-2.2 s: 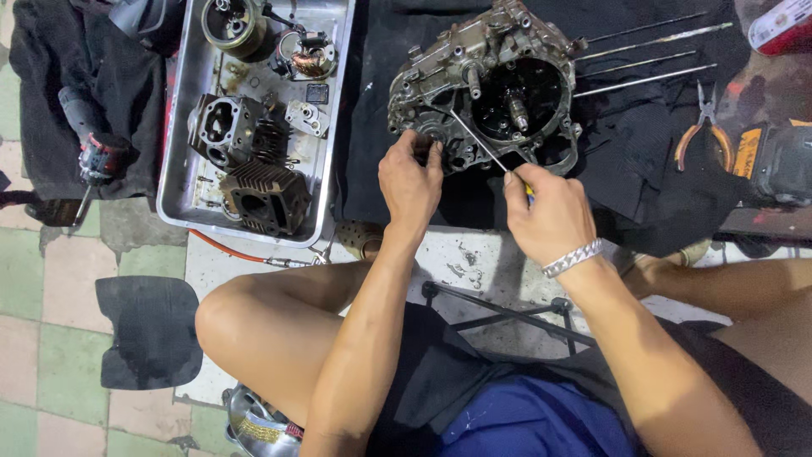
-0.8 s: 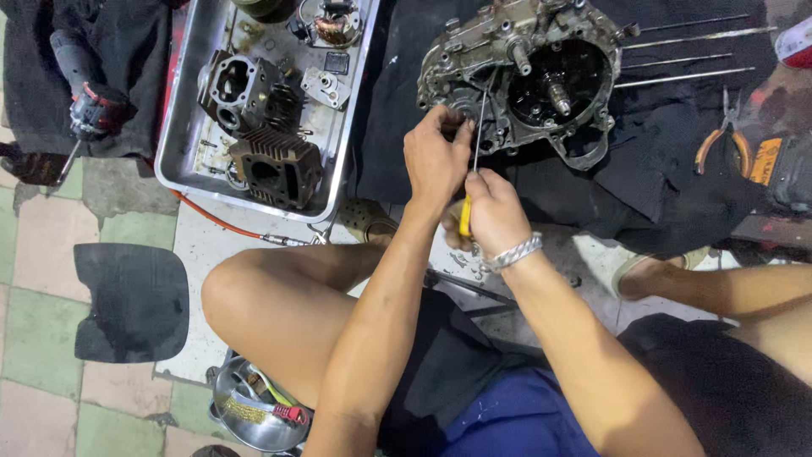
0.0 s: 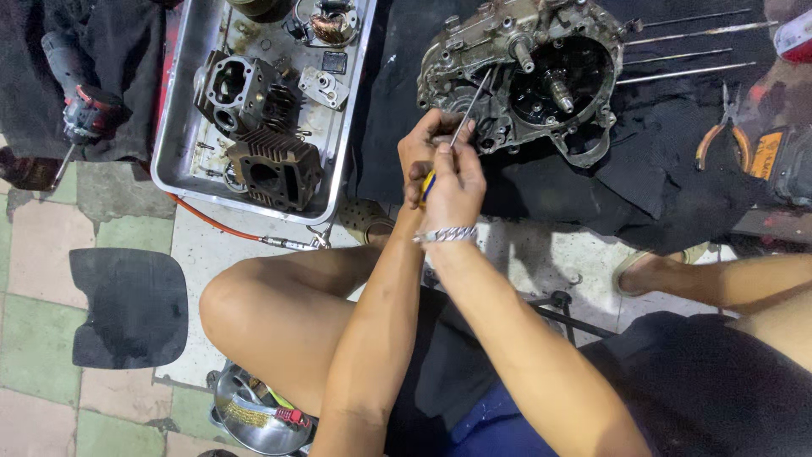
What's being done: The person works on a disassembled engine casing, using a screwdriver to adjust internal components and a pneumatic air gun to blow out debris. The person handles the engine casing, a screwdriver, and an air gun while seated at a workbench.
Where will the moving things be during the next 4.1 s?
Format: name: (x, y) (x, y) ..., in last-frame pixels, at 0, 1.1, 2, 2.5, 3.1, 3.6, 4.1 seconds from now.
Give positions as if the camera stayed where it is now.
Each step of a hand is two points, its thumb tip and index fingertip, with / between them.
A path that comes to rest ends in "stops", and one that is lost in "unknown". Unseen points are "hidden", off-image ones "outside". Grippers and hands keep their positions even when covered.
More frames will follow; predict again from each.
yellow-handled screwdriver: (454, 137) (535, 192) (503, 209) (441, 199) (446, 169) (461, 182) (452, 194)
left hand: (469, 125)/(457, 126) (454, 136)/(451, 122) (513, 213)/(514, 236) (435, 209)/(434, 204) (431, 185)/(441, 173) (450, 213)/(458, 183) (445, 212)/(453, 191)
right hand: (442, 142)/(435, 142) (544, 206)/(541, 198) (491, 256)/(528, 190) (543, 238)/(553, 205) (580, 183)/(615, 135) (585, 187)/(634, 139) (592, 182)/(634, 139)

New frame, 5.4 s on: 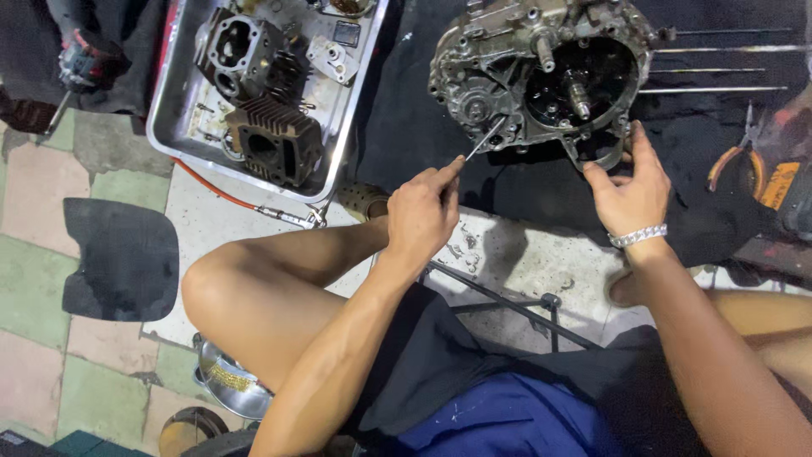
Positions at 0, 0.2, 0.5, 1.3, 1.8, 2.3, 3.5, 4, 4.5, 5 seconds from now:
yellow-handled screwdriver: (466, 160) (451, 169) (436, 166) (432, 133) (448, 136) (451, 123) (441, 80) (453, 89) (446, 110) (469, 113)
left hand: (456, 180)/(464, 157) (443, 185)/(450, 166) (427, 183)/(433, 166) (423, 156)/(428, 133) (440, 155)/(445, 133) (438, 145)/(443, 121) (422, 94)/(433, 76) (432, 111)/(440, 92) (431, 126)/(437, 113) (460, 137)/(462, 121)

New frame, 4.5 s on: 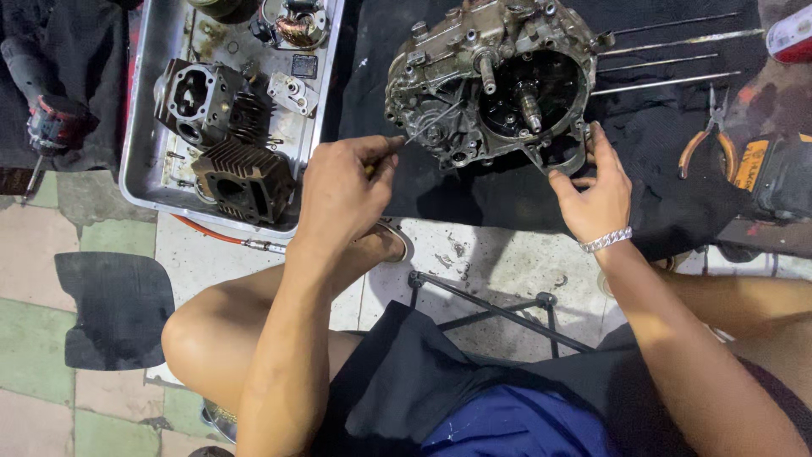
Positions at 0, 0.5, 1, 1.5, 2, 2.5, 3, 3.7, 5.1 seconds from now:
yellow-handled screwdriver: (406, 142) (428, 144) (426, 143) (425, 142) (424, 142) hidden hidden (419, 139) hidden
metal air gun with orange hose: (272, 248) (272, 248) (272, 248) (272, 248) (272, 248) (272, 248) (272, 248) hidden (293, 240)
left hand: (392, 159)/(398, 145) (421, 168)/(422, 151) (426, 168)/(428, 164) (414, 153)/(419, 137) (422, 149)/(425, 137) (414, 156)/(419, 140) (421, 163)/(425, 149) (413, 153)/(418, 142) (304, 240)/(293, 237)
right hand: (556, 173)/(597, 123) (556, 168)/(601, 116) (554, 167)/(599, 116) (552, 165)/(598, 114) (553, 164)/(598, 112) (550, 165)/(596, 110) (550, 165)/(595, 109) (549, 163)/(595, 102) (471, 278)/(473, 267)

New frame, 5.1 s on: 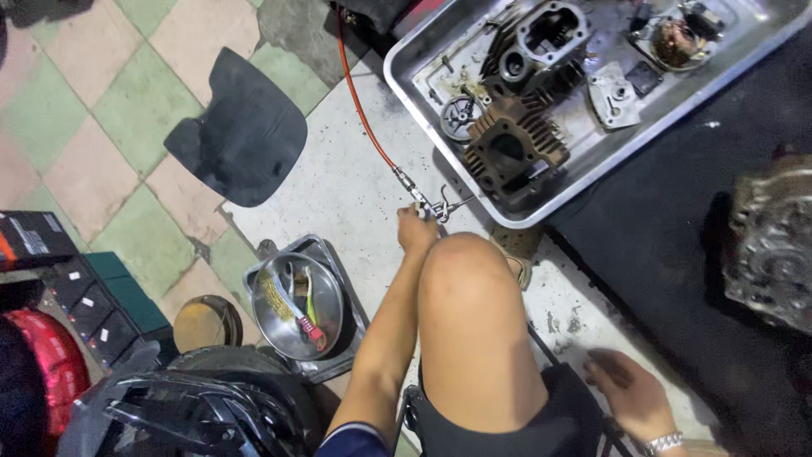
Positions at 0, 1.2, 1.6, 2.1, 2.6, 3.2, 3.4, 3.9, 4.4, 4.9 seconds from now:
yellow-handled screwdriver: hidden hidden hidden hidden outside outside (648, 456) (654, 445) (668, 431) (677, 441)
metal air gun with orange hose: (431, 211) (157, 104) (193, 203) hidden outside outside outside outside outside outside
left hand: (429, 215)/(420, 205) (181, 98)/(155, 113) unknown
right hand: (591, 370)/(592, 358) (663, 377)/(667, 345) outside outside outside outside outside outside outside outside

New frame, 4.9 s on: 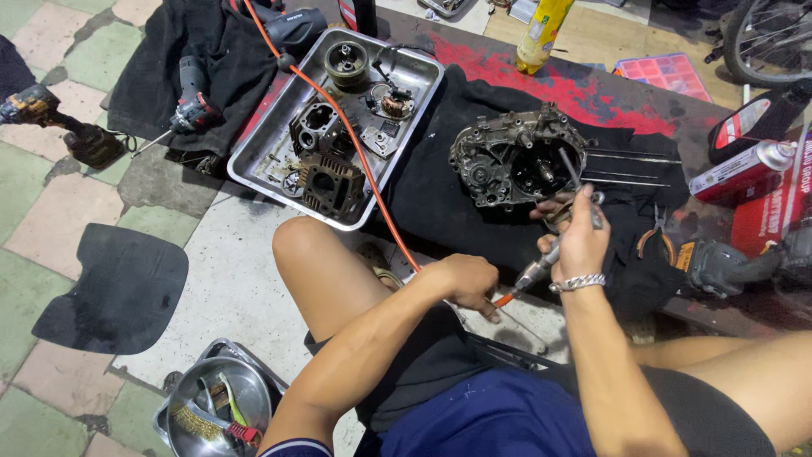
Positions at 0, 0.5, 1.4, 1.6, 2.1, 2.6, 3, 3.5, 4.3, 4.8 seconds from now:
yellow-handled screwdriver: (502, 312) (401, 205) (415, 205) (418, 204) (419, 200) (432, 202) (438, 205) stops
metal air gun with orange hose: (581, 213) (538, 243) (538, 245) (530, 242) (531, 243) (525, 271) (517, 268) (519, 264) (512, 264) (511, 263)
left hand: (494, 325)/(477, 302) (400, 213)/(388, 213) (413, 207)/(401, 205) (415, 207)/(402, 204) (419, 203)/(415, 198) (431, 204)/(437, 198) (436, 208)/(443, 202) stops
right hand: (586, 189)/(560, 200) (536, 217)/(517, 234) (535, 222)/(514, 236) (523, 216)/(507, 237) (529, 221)/(508, 235) (523, 258)/(503, 257) (515, 259)/(497, 257) (516, 256)/(498, 254) (509, 255)/(490, 254) (507, 253)/(489, 253)

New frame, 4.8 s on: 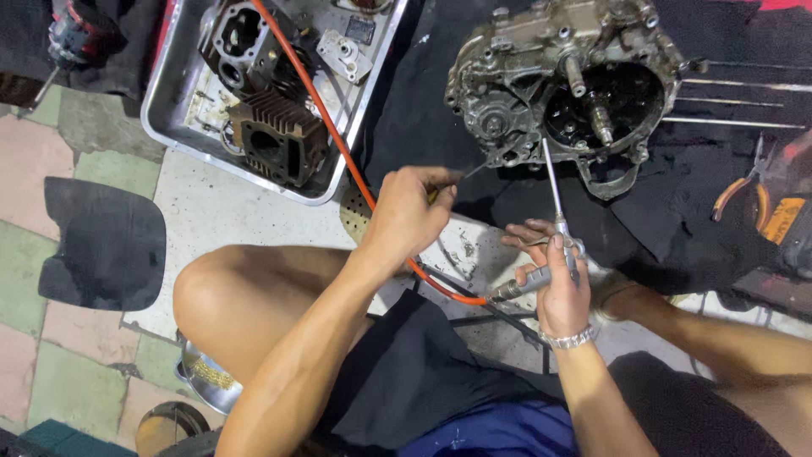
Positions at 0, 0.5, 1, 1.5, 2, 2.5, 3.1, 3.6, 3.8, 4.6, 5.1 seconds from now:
yellow-handled screwdriver: (454, 182) (472, 169) (474, 170) (479, 160) (471, 164) (471, 150) (464, 162) (469, 166) (464, 163) (469, 161) (442, 160)
metal air gun with orange hose: (565, 249) (564, 246) (566, 247) (570, 242) (570, 244) (570, 243) (571, 246) (572, 247) (571, 245) (568, 244) (520, 226)
left hand: (450, 185)/(457, 171) (454, 199)/(463, 183) (455, 199)/(467, 167) (454, 205)/(469, 164) (452, 198)/(466, 161) (447, 183)/(465, 151) (445, 188)/(461, 159) (456, 176)/(466, 163) (457, 172)/(468, 158) (456, 182)/(465, 160) (428, 180)/(435, 159)
right hand: (560, 237)/(532, 226) (558, 232)/(532, 223) (559, 232)/(534, 223) (563, 230)/(536, 221) (563, 230)/(536, 221) (562, 233)/(534, 223) (566, 233)/(537, 223) (565, 234)/(537, 226) (565, 232)/(537, 223) (567, 230)/(538, 218) (504, 212)/(492, 231)

